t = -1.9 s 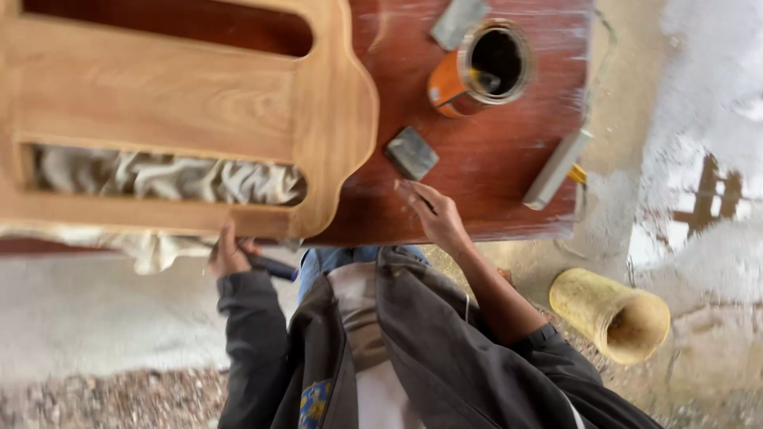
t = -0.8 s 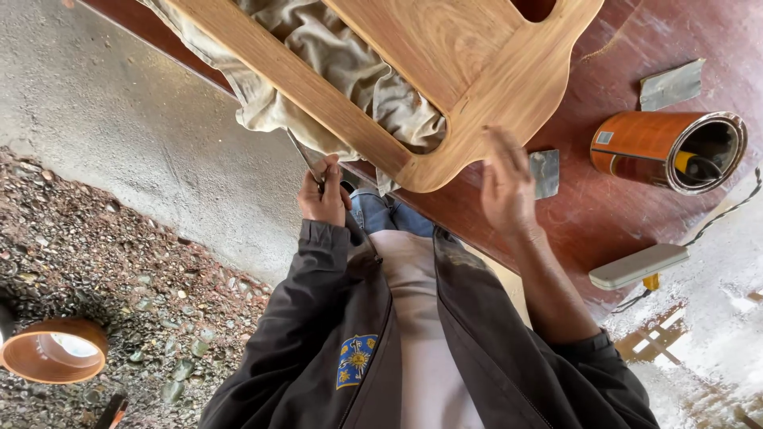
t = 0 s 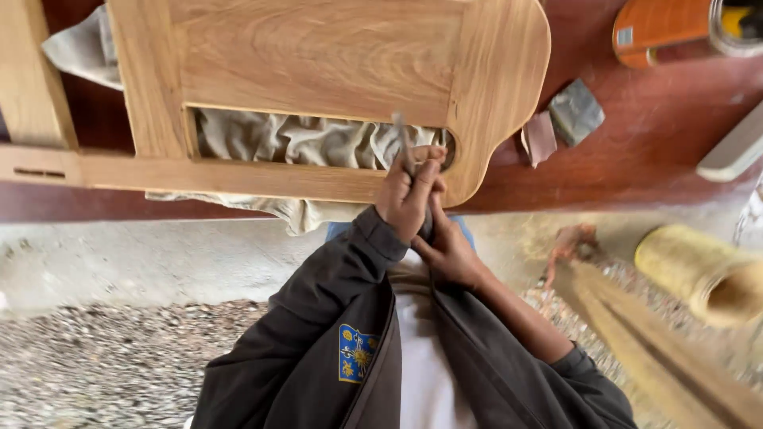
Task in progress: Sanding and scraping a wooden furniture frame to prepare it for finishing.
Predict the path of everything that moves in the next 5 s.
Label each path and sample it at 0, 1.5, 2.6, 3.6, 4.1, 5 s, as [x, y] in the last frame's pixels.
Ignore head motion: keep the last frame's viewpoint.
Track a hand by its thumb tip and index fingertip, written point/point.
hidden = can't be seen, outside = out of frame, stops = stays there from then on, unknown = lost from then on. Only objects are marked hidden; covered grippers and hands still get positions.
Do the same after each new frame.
chisel with dark blue handle: [414, 179] [441, 234] [397, 235] [385, 203] [383, 187] [388, 185]
left hand: [432, 165]/[444, 185] [440, 188]/[457, 163] [431, 193]/[454, 170] [428, 176]/[434, 168] [433, 168]/[437, 166] [441, 167]/[446, 165]
right hand: [410, 244]/[429, 188] [436, 251]/[426, 227] [398, 238]/[421, 223] [408, 191]/[393, 182] [409, 179]/[397, 171] [413, 176]/[401, 171]

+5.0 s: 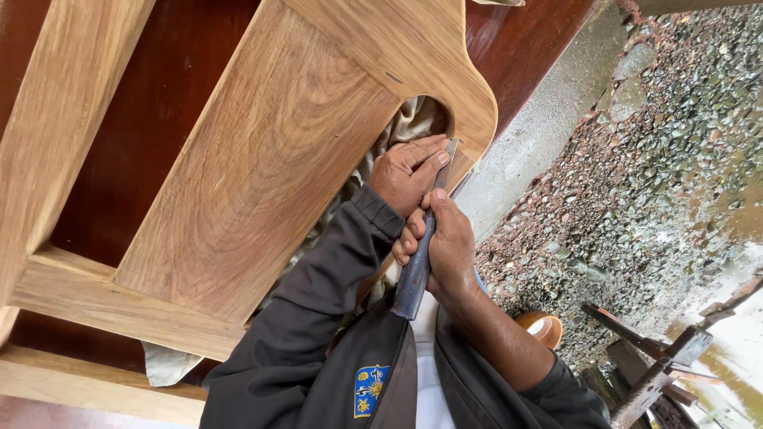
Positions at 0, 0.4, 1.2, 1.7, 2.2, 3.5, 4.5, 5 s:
chisel with dark blue handle: [429, 226] [435, 224] [440, 231] [446, 227] [453, 223] [478, 200] [454, 230] [459, 219]
left hand: [448, 148]/[449, 136] [452, 152]/[450, 136] [451, 158]/[449, 144] [454, 150]/[450, 137] [456, 145]/[453, 132] [457, 132]/[446, 114] [455, 160]/[452, 141] [456, 147]/[451, 128]
right hand: [437, 191]/[424, 202] [443, 191]/[428, 203] [445, 194]/[431, 206] [450, 191]/[437, 205] [455, 188]/[442, 203] [468, 168]/[460, 189] [457, 193]/[443, 218] [459, 179]/[447, 202]

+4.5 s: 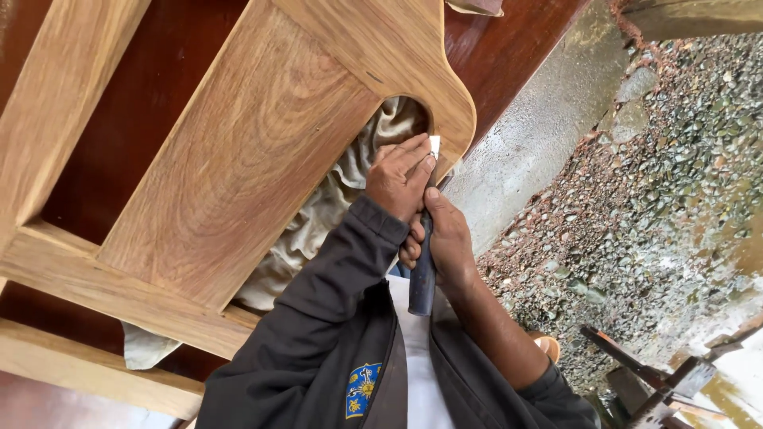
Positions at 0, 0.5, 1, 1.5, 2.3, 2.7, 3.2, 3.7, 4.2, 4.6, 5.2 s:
chisel with dark blue handle: [427, 224] [432, 213] [441, 203] [433, 211] [439, 210] [446, 205] [454, 194] [434, 213] [410, 217] [413, 210] [433, 198]
left hand: [433, 158]/[432, 140] [433, 145]/[430, 127] [437, 138]/[429, 119] [428, 148]/[420, 127] [435, 145]/[430, 127] [438, 141]/[430, 124] [438, 132]/[428, 113] [436, 154]/[426, 138] [432, 150]/[428, 133] [431, 147]/[427, 129] [432, 139]/[425, 118]
right hand: [432, 188]/[416, 211] [433, 174]/[420, 196] [438, 165]/[428, 189] [430, 180]/[420, 201] [439, 174]/[425, 194] [440, 169]/[430, 191] [444, 158]/[435, 184] [435, 183]/[421, 205] [414, 183]/[399, 200] [415, 176]/[401, 194] [428, 170]/[417, 188]

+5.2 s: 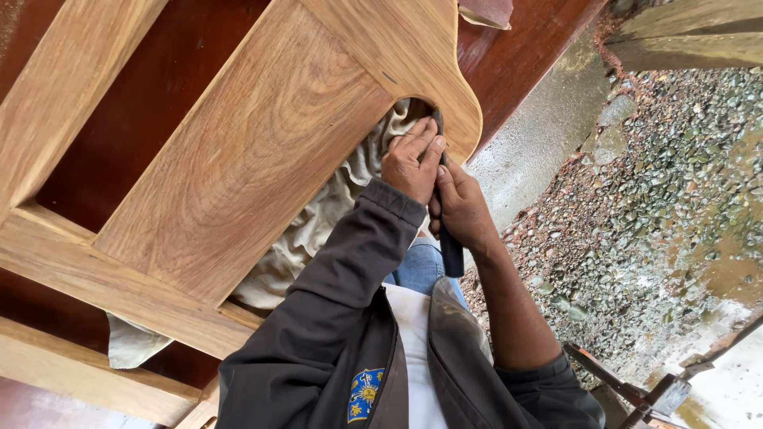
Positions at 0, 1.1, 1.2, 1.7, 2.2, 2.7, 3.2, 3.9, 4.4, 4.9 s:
chisel with dark blue handle: [442, 194] [440, 212] [438, 211] [444, 202] [453, 192] [455, 198] [451, 209] [469, 193] [442, 217] [417, 210]
left hand: [441, 139]/[435, 120] [449, 151]/[439, 135] [448, 149]/[439, 132] [447, 143]/[439, 124] [448, 136]/[437, 117] [441, 152]/[429, 131] [447, 152]/[439, 132] [454, 140]/[439, 120] [446, 161]/[435, 142] [438, 151]/[436, 131]
right hand: [439, 167]/[427, 184] [439, 176]/[429, 195] [436, 177]/[426, 195] [441, 169]/[429, 188] [446, 162]/[435, 182] [444, 178]/[439, 195] [447, 174]/[438, 194] [458, 160]/[450, 182] [437, 189]/[423, 204] [422, 172]/[406, 183]

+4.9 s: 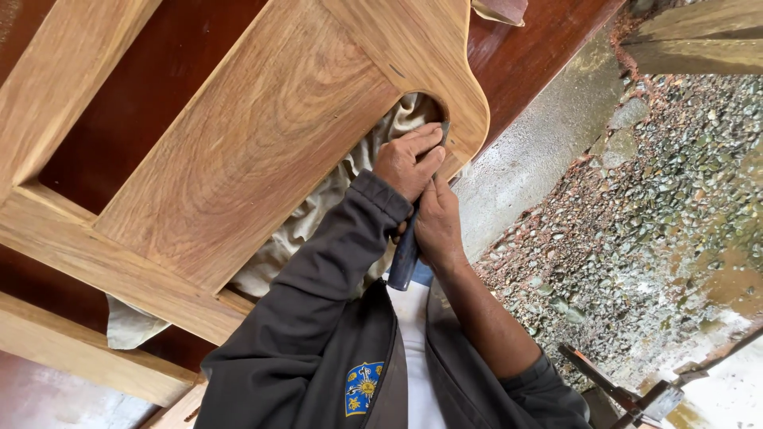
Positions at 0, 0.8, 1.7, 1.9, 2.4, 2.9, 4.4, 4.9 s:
chisel with dark blue handle: [420, 207] [459, 186] [443, 207] [447, 207] [443, 219] [436, 211] [409, 218] [412, 211]
left hand: [444, 148]/[443, 127] [450, 137]/[442, 115] [452, 149]/[447, 127] [455, 147]/[448, 125] [449, 163]/[442, 139] [449, 154]/[444, 130] [444, 162]/[445, 142] [444, 157]/[445, 135]
right hand: [427, 168]/[410, 179] [450, 167]/[440, 182] [440, 170]/[429, 196] [444, 173]/[432, 195] [441, 186]/[424, 202] [436, 170]/[420, 190] [416, 175]/[399, 202] [421, 171]/[402, 188]

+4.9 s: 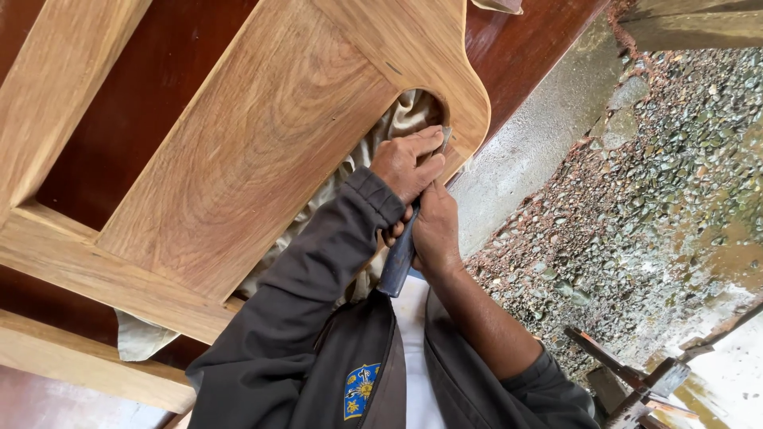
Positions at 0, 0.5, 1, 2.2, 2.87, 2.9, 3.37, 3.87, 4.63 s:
chisel with dark blue handle: [416, 212] [431, 205] [431, 215] [533, 206] [477, 241] [475, 243] [432, 276] [399, 298] [411, 300]
left hand: [446, 154]/[445, 131] [449, 145]/[448, 117] [449, 159]/[445, 134] [437, 178]/[433, 152] [378, 239]/[370, 216] [370, 247]/[362, 225] [304, 322]/[290, 303] [297, 352]/[269, 336] [392, 339]/[369, 322]
right hand: [423, 171]/[405, 190] [435, 165]/[415, 188] [435, 174]/[414, 195] [537, 186]/[520, 194] [476, 222]/[465, 232] [473, 224]/[463, 235] [426, 257]/[420, 270] [391, 282]/[388, 294] [401, 283]/[399, 303]

